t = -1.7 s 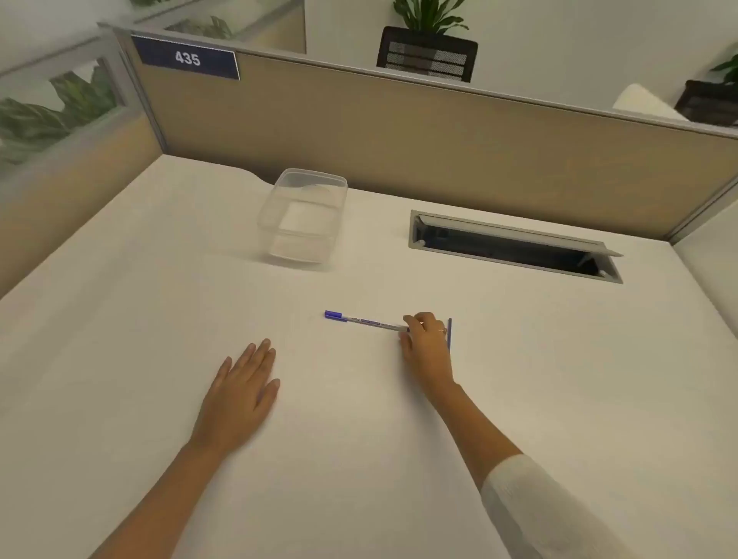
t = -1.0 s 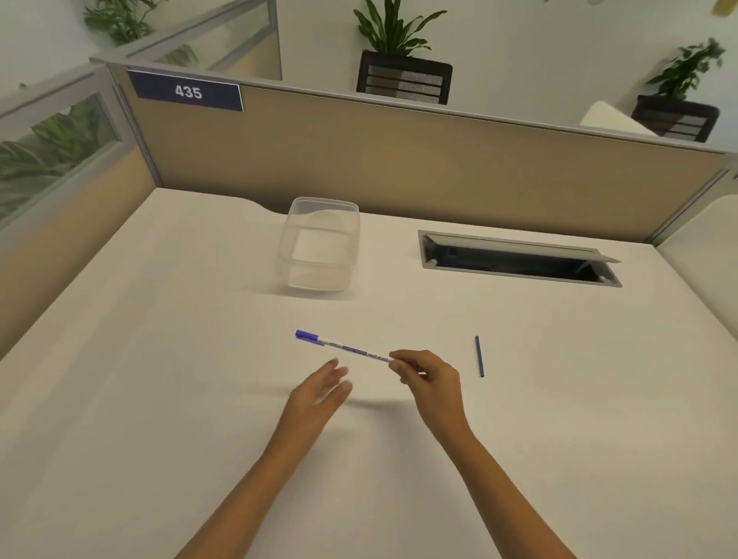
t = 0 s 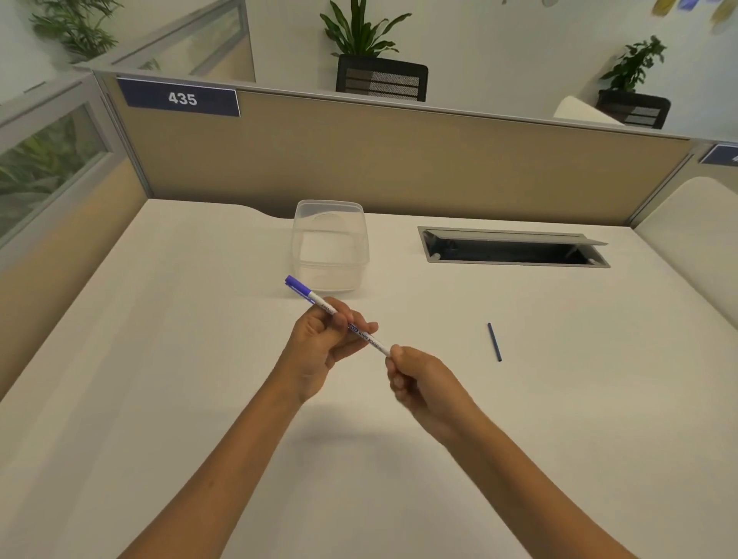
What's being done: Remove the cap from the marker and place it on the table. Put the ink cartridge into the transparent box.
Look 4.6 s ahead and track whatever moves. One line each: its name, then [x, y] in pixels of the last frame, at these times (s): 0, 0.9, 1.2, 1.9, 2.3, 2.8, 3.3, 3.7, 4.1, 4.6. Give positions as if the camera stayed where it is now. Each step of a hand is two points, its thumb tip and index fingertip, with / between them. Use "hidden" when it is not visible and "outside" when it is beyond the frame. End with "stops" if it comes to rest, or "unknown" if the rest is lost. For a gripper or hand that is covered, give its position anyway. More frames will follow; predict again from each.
white marker with blue top: [338, 316] [335, 312] [333, 318] [330, 318] [332, 315] [302, 331] [319, 352] [331, 298] [351, 309] [342, 322]
small blue end cap: hidden [395, 338] [396, 339] [398, 339] [399, 339] [417, 329] [435, 327] stops
left hand: [349, 311]/[352, 320] [337, 305]/[344, 307] [338, 310]/[348, 312] [335, 313]/[343, 316] [333, 308]/[341, 308] [305, 328]/[315, 318] [324, 350]/[330, 346] [339, 300]/[346, 299] [353, 314]/[356, 316] [341, 328]/[347, 332]
right hand: [392, 350]/[393, 372] [394, 323]/[394, 353] [392, 331]/[397, 341] [388, 337]/[385, 358] [404, 324]/[403, 364] [429, 334]/[422, 331] [446, 338]/[443, 334] [444, 338]/[449, 326] stops

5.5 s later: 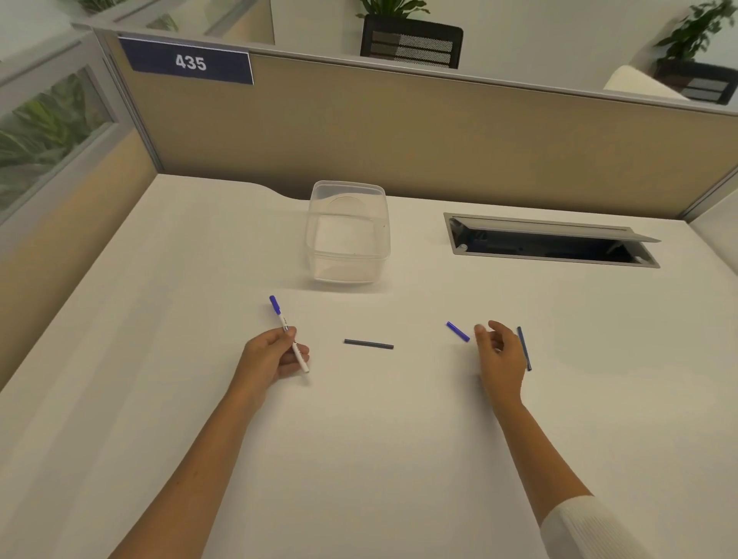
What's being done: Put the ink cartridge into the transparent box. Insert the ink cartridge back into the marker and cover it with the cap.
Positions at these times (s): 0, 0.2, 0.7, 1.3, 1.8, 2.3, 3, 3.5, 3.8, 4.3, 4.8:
white marker with blue top: [289, 335] [287, 336] [287, 336] [287, 312] [288, 316] [287, 318] [379, 331] [464, 339] [475, 339] [467, 338] [453, 336]
dark blue ink cartridge: [369, 343] [369, 343] [357, 309] [344, 225] [346, 237] stops
dark blue ink cartridge: [525, 348] [525, 348] [525, 348] hidden hidden hidden [537, 363] [556, 333] [565, 330] [569, 328] hidden
left hand: [294, 331]/[301, 335] [292, 333]/[299, 335] [292, 331]/[298, 332] [292, 309]/[297, 310] [292, 311]/[297, 312] [291, 317]/[297, 317] [390, 331]/[390, 331] [471, 335]/[478, 330] [481, 335]/[489, 331] [475, 334]/[479, 326] [460, 335]/[467, 327]
right hand: [479, 328]/[487, 324] [424, 337]/[426, 329] [369, 317]/[367, 318] [348, 224]/[352, 221] [347, 204]/[358, 211] [485, 267]/[493, 269] [547, 344]/[538, 337] [579, 339]/[570, 334] [586, 333]/[579, 328] [583, 321]/[585, 313] [522, 342]/[519, 325]

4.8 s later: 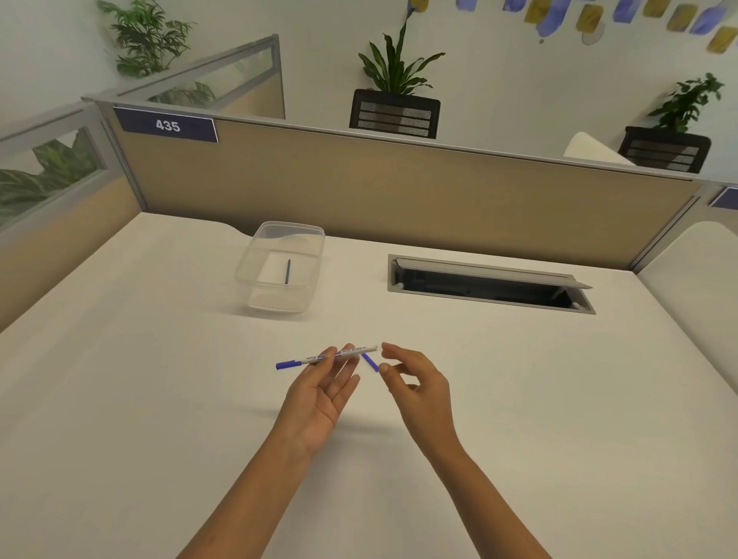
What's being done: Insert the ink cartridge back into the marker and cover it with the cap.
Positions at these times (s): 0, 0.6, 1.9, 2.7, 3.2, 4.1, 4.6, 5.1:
white marker with blue top: [326, 356] [286, 355] [289, 334] [308, 334] [312, 327] [314, 327] [311, 317] [313, 324]
small blue end cap: [370, 362] [365, 363] hidden [379, 347] [381, 341] [382, 338] [383, 336] hidden
left hand: [332, 355]/[342, 349] [289, 353]/[294, 350] [292, 328]/[305, 327] [312, 328]/[322, 328] [316, 321]/[326, 321] [320, 321]/[330, 320] [317, 312]/[325, 309] [319, 317]/[329, 315]
right hand: [384, 364]/[383, 347] [372, 365]/[371, 365] [350, 332]/[347, 334] [383, 333]/[369, 358] [378, 343]/[372, 348] [383, 337]/[376, 344] [383, 324]/[368, 343] [383, 330]/[378, 338]

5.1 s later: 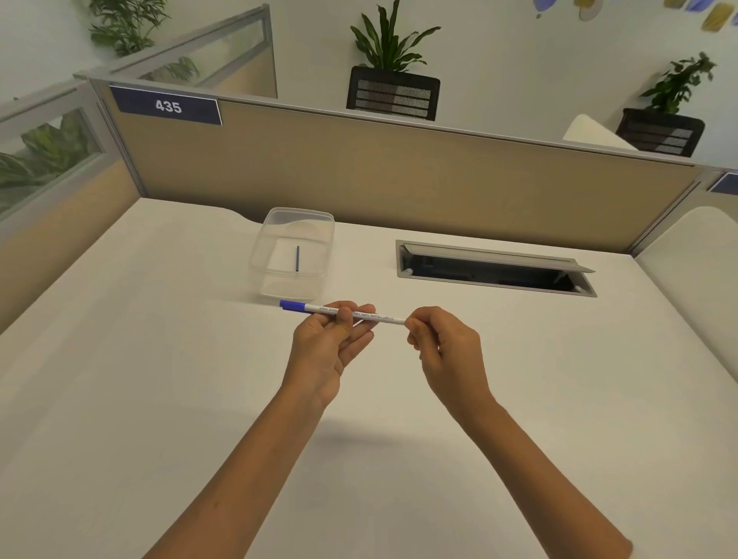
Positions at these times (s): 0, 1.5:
white marker with blue top: [344, 313] [373, 358]
left hand: [348, 306]/[358, 304] [328, 356]/[331, 351]
right hand: [413, 318]/[408, 327] [417, 365]/[411, 359]

